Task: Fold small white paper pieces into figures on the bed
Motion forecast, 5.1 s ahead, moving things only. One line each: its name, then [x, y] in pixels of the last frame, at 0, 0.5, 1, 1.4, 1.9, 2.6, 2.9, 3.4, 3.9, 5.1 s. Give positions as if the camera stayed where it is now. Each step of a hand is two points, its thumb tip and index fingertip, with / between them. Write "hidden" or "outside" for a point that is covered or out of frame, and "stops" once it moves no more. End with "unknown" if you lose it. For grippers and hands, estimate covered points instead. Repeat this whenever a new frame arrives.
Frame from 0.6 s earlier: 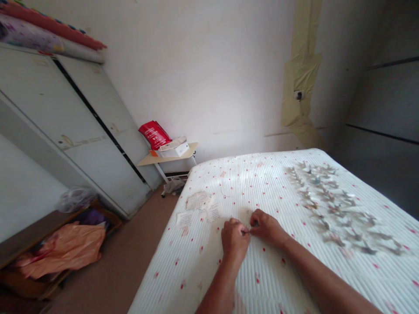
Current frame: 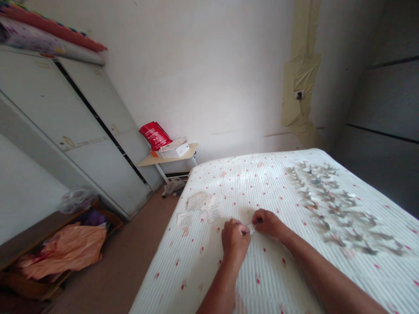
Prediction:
right hand: [260, 226]/[255, 226] [257, 229]/[254, 227] [257, 228]/[254, 227] [256, 229]/[253, 227] [258, 228]/[253, 225] [257, 228]/[251, 227] [255, 226]/[253, 228] [253, 224]/[251, 227] [252, 232]/[251, 236] [254, 229]/[255, 238]

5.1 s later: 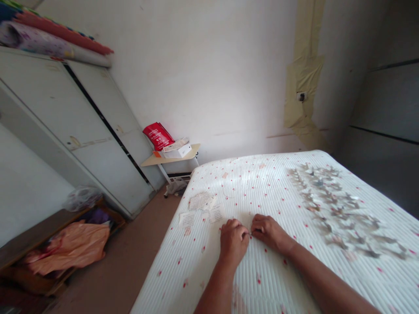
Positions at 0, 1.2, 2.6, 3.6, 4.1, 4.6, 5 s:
left hand: [246, 235]/[249, 237] [245, 232]/[245, 231] [242, 235]/[245, 231] [245, 236]/[247, 229] stops
right hand: [255, 230]/[257, 239] [258, 229]/[253, 228] [260, 230]/[255, 227] [260, 231]/[254, 227] stops

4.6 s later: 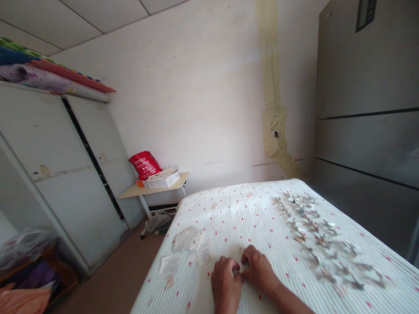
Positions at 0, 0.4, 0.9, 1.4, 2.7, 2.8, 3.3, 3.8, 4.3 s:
left hand: [234, 276]/[238, 272] [233, 277]/[239, 271] [241, 279]/[241, 267] [240, 277]/[243, 270] [235, 266]/[237, 264] [235, 266]/[238, 262] [234, 267]/[236, 264] [234, 267]/[235, 260] [234, 268]/[237, 266]
right hand: [250, 272]/[244, 266] [253, 271]/[244, 265] [256, 272]/[239, 260] [257, 274]/[239, 266] [247, 268]/[243, 262] [248, 269]/[243, 264] [245, 273]/[237, 265] [244, 270]/[235, 266] [247, 270]/[243, 268]

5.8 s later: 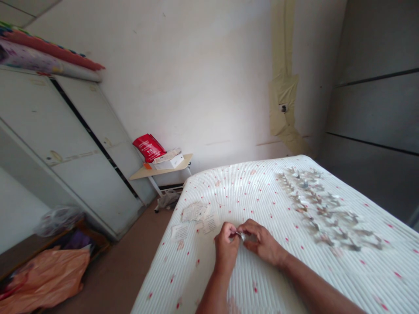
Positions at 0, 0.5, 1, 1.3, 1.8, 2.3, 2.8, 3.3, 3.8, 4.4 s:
left hand: [235, 236]/[236, 234] [238, 238]/[241, 231] [240, 236]/[243, 234] [240, 237]/[240, 229] [240, 238]/[244, 228] [242, 239]/[243, 230] [241, 235]/[240, 240] [245, 238]/[242, 223] [243, 236]/[242, 226] [242, 235]/[242, 226]
right hand: [250, 244]/[238, 236] [251, 242]/[245, 236] [249, 234]/[249, 233] [250, 232]/[250, 233] [248, 234]/[248, 237] [249, 233]/[251, 233] [247, 232]/[251, 232] [247, 229]/[248, 222] [246, 228]/[245, 227] [246, 229]/[245, 228]

